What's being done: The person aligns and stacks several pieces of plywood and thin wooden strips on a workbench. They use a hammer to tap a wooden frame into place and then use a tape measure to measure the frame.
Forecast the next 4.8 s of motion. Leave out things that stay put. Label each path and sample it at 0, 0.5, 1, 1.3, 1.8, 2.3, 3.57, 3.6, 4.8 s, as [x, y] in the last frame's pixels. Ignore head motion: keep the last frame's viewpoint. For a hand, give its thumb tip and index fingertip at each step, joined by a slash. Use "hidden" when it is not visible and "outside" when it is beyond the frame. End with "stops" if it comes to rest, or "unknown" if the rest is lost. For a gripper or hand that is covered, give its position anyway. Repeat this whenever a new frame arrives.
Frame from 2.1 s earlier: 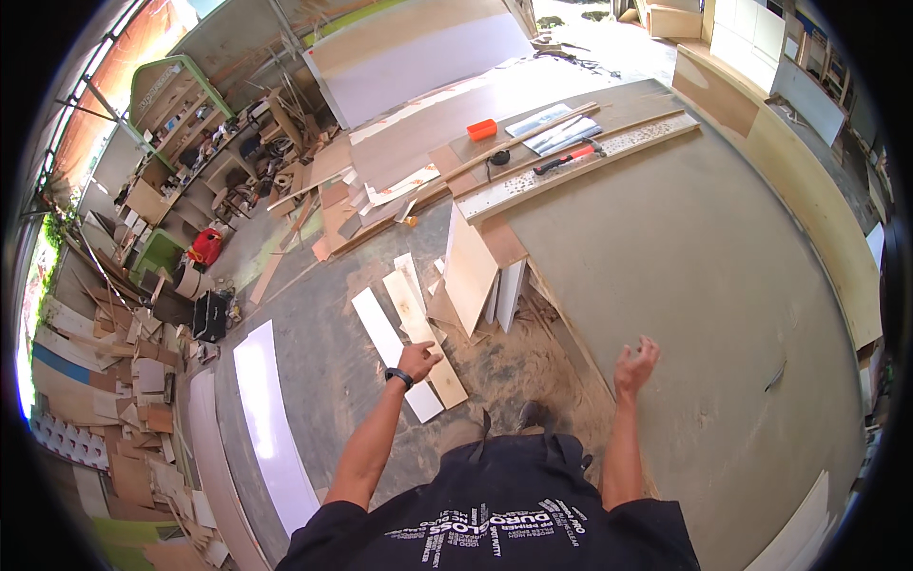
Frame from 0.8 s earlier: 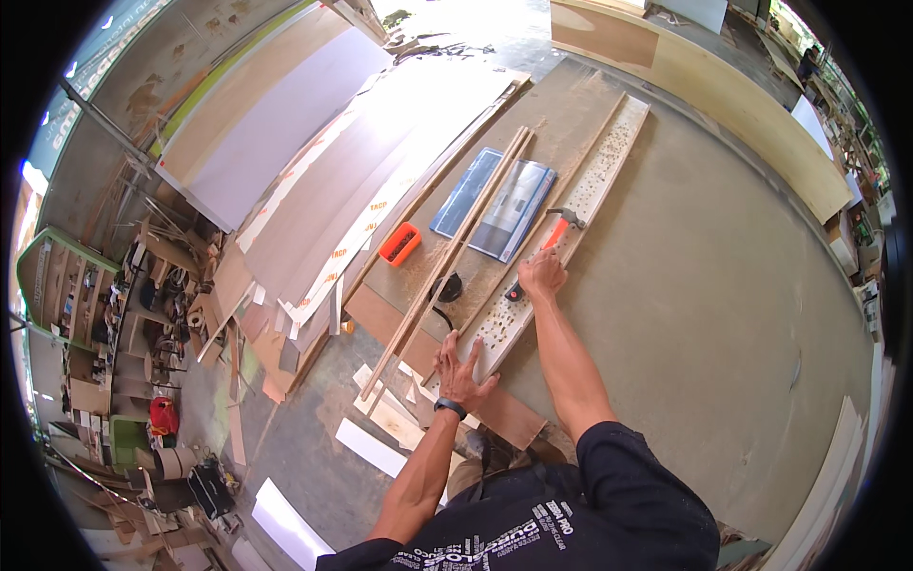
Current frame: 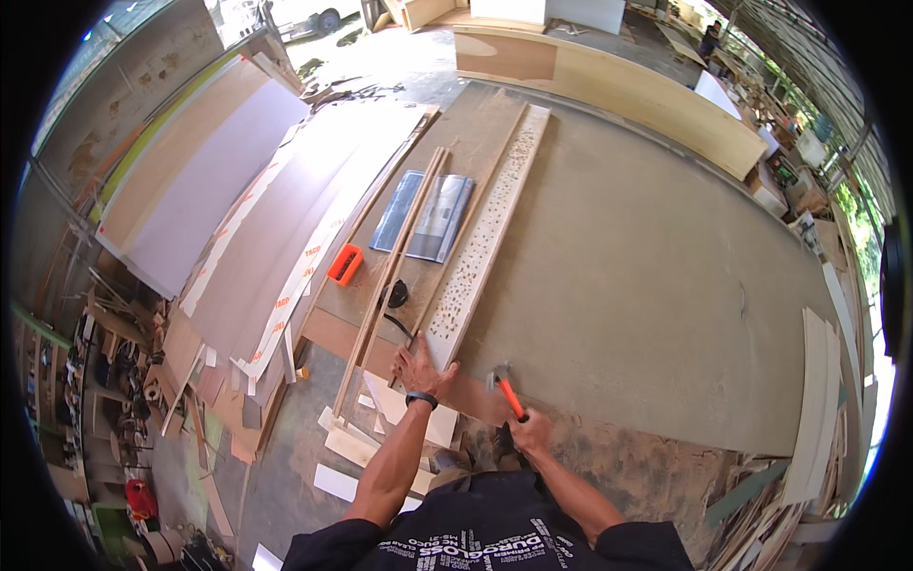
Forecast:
long wooden T-shaped frame with holes: [486, 236] [483, 239] [479, 237] [497, 267] [613, 321] [682, 334] [657, 313] [656, 314] [640, 316]
orange and black claw hammer: [514, 400] [525, 385] [519, 384] [564, 422] [660, 491] [699, 482] [673, 368] [674, 372] [641, 394]
left hand: [454, 367]/[418, 333] [454, 365]/[420, 329] [452, 364]/[418, 331] [481, 403]/[447, 369] [576, 465]/[550, 436] [617, 456]/[619, 440] [619, 445]/[610, 433] [617, 444]/[609, 433] [610, 441]/[593, 426]
right hand: [503, 413]/[520, 419] [492, 402]/[502, 412] [494, 397]/[509, 407] [535, 438]/[547, 442] [628, 511]/[638, 503] [667, 511]/[681, 493] [669, 364]/[662, 366] [670, 366]/[663, 368] [645, 390]/[638, 393]

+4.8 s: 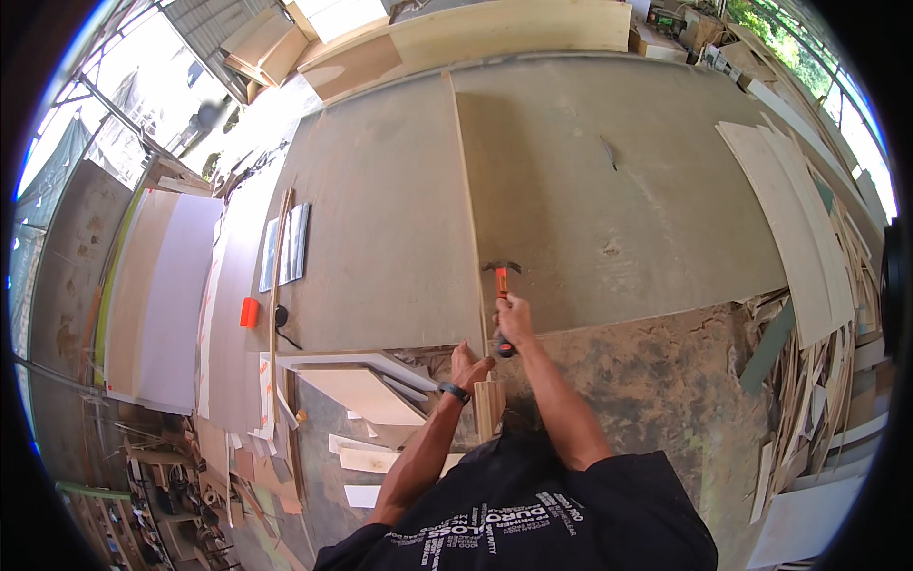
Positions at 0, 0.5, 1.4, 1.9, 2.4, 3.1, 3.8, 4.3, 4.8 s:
long wooden T-shaped frame with holes: [471, 228] [473, 221] [448, 280] [438, 281] [414, 278] [442, 222] [466, 211] [456, 194] [457, 207]
orange and black claw hammer: [502, 300] [507, 300] [491, 266] [458, 257] [457, 251] [583, 290] [661, 341] [619, 305] [597, 276]
left hand: [493, 360]/[475, 351] [484, 357]/[472, 346] [421, 488]/[416, 461] [417, 494]/[411, 465] [406, 490]/[400, 465] [463, 371]/[440, 333] [492, 326]/[456, 304] [486, 301]/[453, 281] [392, 284]/[387, 289]
right hand: [512, 295]/[508, 301] [496, 297]/[492, 302] [486, 258]/[481, 260] [464, 253]/[463, 255] [453, 248]/[447, 252] [583, 287]/[578, 290] [657, 342]/[654, 333] [619, 312]/[614, 302] [621, 284]/[626, 273]

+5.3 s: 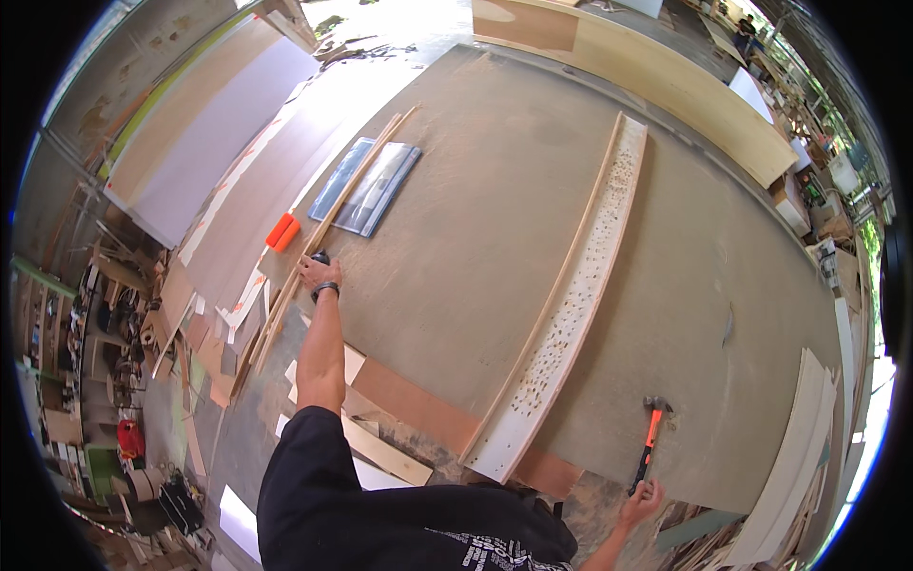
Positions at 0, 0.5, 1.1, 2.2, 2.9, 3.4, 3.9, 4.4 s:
long wooden T-shaped frame with holes: [582, 285] [582, 285] [582, 285] [582, 285] [590, 245] [618, 263] [654, 300] [653, 304]
black tape measure with yellow blade: [320, 261] [372, 277] [698, 460] [760, 366] [754, 353] [760, 358] [769, 367] [766, 361]
left hand: [328, 262]/[298, 257] [376, 275]/[364, 261] [649, 454]/[647, 432] [592, 254]/[596, 248] [538, 372]/[515, 331] [573, 391]/[554, 355] [610, 409]/[598, 375] [613, 409]/[601, 375]
right hand: [644, 480]/[652, 476] [614, 443]/[651, 417] [641, 451]/[658, 430] [752, 362]/[752, 358] [743, 353]/[742, 351] [750, 358]/[748, 355] [759, 365]/[758, 361] [757, 359]/[756, 355]

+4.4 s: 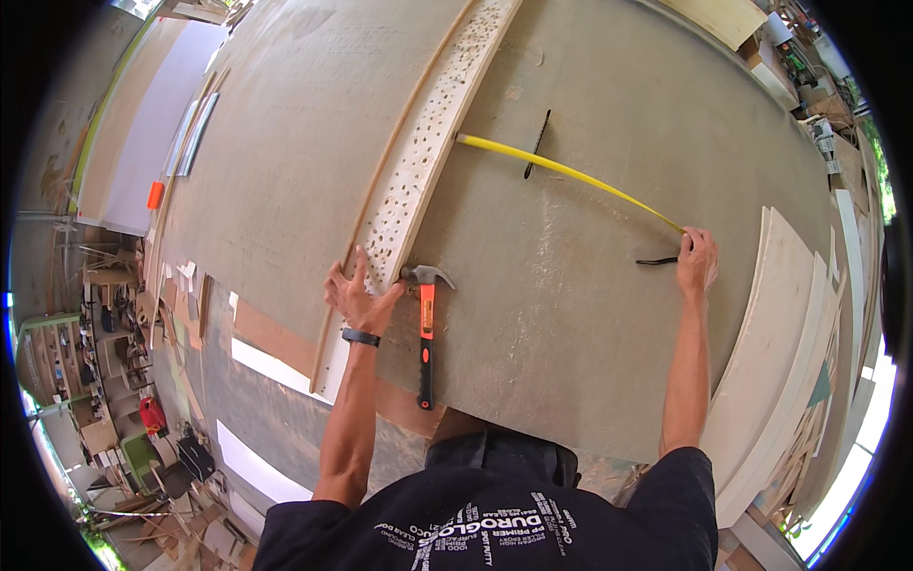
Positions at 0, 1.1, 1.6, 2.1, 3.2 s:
long wooden T-shaped frame with holes: [422, 150] hidden [419, 168] [417, 169] [423, 155]

